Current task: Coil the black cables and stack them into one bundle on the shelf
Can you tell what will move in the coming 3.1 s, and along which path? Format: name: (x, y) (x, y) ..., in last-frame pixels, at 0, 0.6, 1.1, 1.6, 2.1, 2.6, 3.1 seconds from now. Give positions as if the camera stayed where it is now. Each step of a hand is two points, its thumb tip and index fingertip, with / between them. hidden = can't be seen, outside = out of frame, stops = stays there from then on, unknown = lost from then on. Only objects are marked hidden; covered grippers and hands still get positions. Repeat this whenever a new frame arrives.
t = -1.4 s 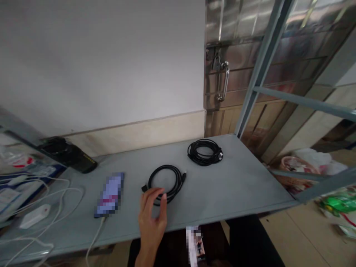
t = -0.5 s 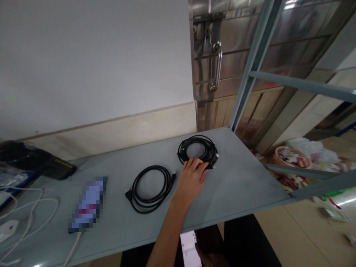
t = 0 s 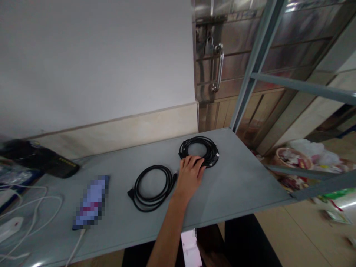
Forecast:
black cable: (199, 151) (210, 158) (187, 156) (178, 181) (132, 178) (178, 174) (164, 176)
left hand: (203, 167)/(205, 160) (215, 165)/(215, 161) (151, 167)/(164, 166) (117, 240)/(149, 218) unknown
right hand: outside/(193, 247) outside/(194, 247) (200, 257)/(195, 240) (238, 208)/(247, 186) (244, 154)/(241, 155) unknown

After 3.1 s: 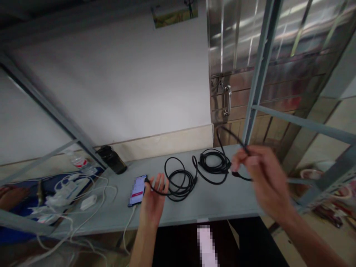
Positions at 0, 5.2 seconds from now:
black cable: (195, 165) (181, 183)
left hand: (147, 180)/(151, 180) (215, 150)/(212, 151)
right hand: (249, 160)/(239, 155) (223, 242)/(216, 237)

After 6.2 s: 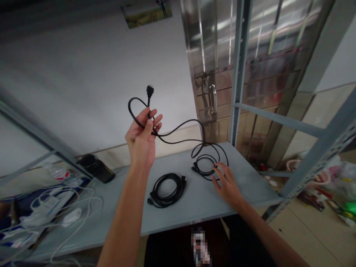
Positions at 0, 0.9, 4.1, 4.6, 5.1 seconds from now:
black cable: (172, 133) (175, 134) hidden (273, 169) (218, 180)
left hand: (154, 120)/(150, 111) (145, 120)/(141, 115) (274, 220)/(256, 187) (249, 202)/(240, 183) (123, 194)/(126, 190)
right hand: (214, 177)/(211, 168) (216, 148)/(216, 146) unknown

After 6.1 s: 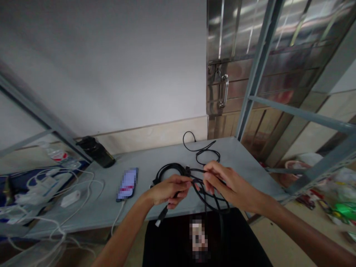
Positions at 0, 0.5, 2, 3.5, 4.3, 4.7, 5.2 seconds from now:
black cable: (207, 193) (216, 178) (213, 201) (169, 182) (172, 177) (173, 174) (168, 167)
left hand: (194, 188)/(193, 192) (189, 161)/(193, 163) unknown
right hand: (205, 175)/(205, 180) (246, 173)/(244, 174) (237, 181)/(223, 198) (169, 178)/(173, 177) (178, 189)/(177, 178) (178, 187)/(180, 178) (182, 174)/(181, 167)

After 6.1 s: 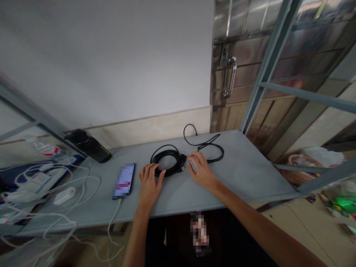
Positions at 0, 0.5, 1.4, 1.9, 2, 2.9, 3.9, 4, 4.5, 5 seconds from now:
thin black cable: (207, 146) (204, 147) (216, 150) (216, 153) (216, 154) (211, 151) (207, 149) (207, 149) (205, 146) (209, 142)
left hand: (164, 172)/(161, 166) (162, 171)/(160, 166) (202, 137)/(206, 139) (208, 155)/(211, 144) (208, 155)/(208, 143) (198, 155)/(205, 148) (220, 154)/(217, 148) (221, 156)/(218, 148) (215, 149)/(216, 141) (205, 140)/(210, 135)
right hand: (190, 164)/(187, 162) (208, 150)/(211, 149) (215, 150)/(221, 156) (223, 137)/(223, 139) (218, 140)/(220, 140) (216, 148)/(219, 146) (220, 141)/(220, 142) (220, 141)/(220, 142) (216, 144)/(215, 143) (207, 151)/(206, 143)

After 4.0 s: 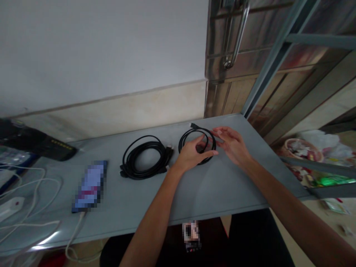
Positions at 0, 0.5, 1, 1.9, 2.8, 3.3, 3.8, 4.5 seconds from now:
thin black cable: (197, 145) (195, 142) (201, 140) (185, 133) (181, 124) (223, 103) (212, 97) (176, 118)
left hand: (217, 152)/(213, 141) (209, 143)/(211, 132) (195, 133)/(203, 124) (173, 127)/(173, 124) (170, 133)/(173, 127) (170, 132)/(172, 128) (166, 129)/(173, 127) (168, 122)/(172, 118)
right hand: (217, 132)/(217, 132) (211, 136)/(209, 134) (197, 150)/(197, 136) (180, 132)/(182, 132) (184, 82)/(185, 91) unknown

